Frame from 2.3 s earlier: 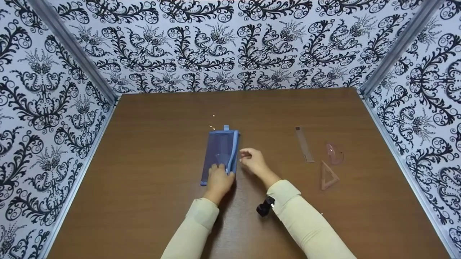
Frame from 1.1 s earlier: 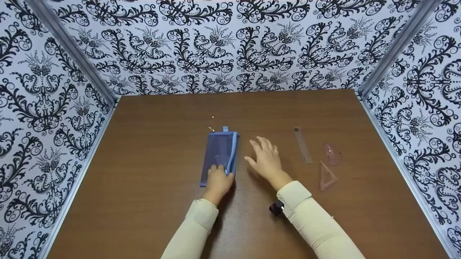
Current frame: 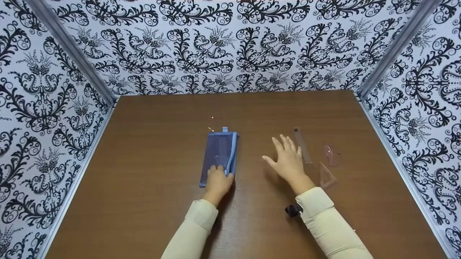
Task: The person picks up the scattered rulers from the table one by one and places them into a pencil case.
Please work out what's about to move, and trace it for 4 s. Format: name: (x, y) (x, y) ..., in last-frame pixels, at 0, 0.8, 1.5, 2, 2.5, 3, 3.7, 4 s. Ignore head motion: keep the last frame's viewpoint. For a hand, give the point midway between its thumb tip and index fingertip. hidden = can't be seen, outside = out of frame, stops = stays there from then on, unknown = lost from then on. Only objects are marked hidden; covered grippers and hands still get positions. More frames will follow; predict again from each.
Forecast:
right hand: (270, 149) (291, 149) (304, 152) (315, 154) (321, 158) (325, 162) (329, 167) (332, 172)

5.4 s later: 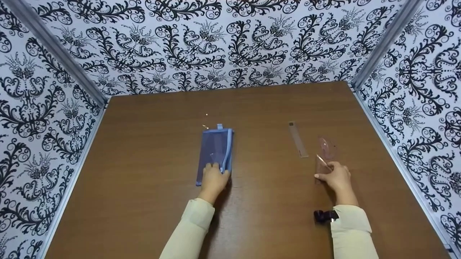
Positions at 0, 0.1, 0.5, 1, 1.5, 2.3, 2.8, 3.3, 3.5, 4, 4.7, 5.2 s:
pink transparent triangle ruler: (323, 168) (323, 168) (323, 169) (321, 170) (320, 169) (318, 169) (317, 169) (314, 168) (312, 168) (306, 167) (296, 162) (285, 158)
right hand: (324, 172) (324, 172) (323, 173) (323, 172) (323, 169) (323, 168) (322, 167) (319, 164) (317, 164) (312, 161) (301, 157) (290, 154)

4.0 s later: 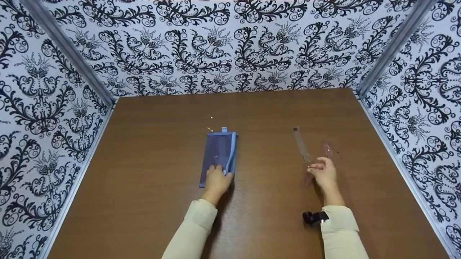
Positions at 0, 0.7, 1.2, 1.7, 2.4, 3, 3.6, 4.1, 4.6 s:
pink transparent triangle ruler: (309, 172) (299, 167) (288, 162) (278, 160) (264, 160) (253, 160) (244, 161) (242, 162) (238, 163)
right hand: (315, 166) (304, 162) (293, 159) (282, 157) (267, 158) (255, 157) (247, 158) (243, 159) (240, 160)

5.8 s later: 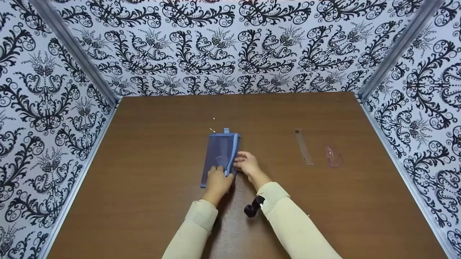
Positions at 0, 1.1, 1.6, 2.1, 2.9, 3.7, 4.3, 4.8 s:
right hand: (236, 162) (238, 162) (235, 164) (236, 165) (237, 162) (238, 157) (245, 153) (248, 150)

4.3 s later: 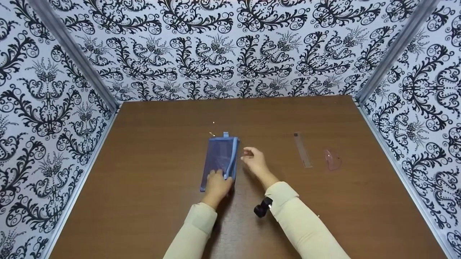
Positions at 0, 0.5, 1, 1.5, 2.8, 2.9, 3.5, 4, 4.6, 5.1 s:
right hand: (244, 157) (247, 153) (249, 154) (259, 152) (284, 146) (286, 146) (296, 146) (303, 146) (307, 147) (308, 148)

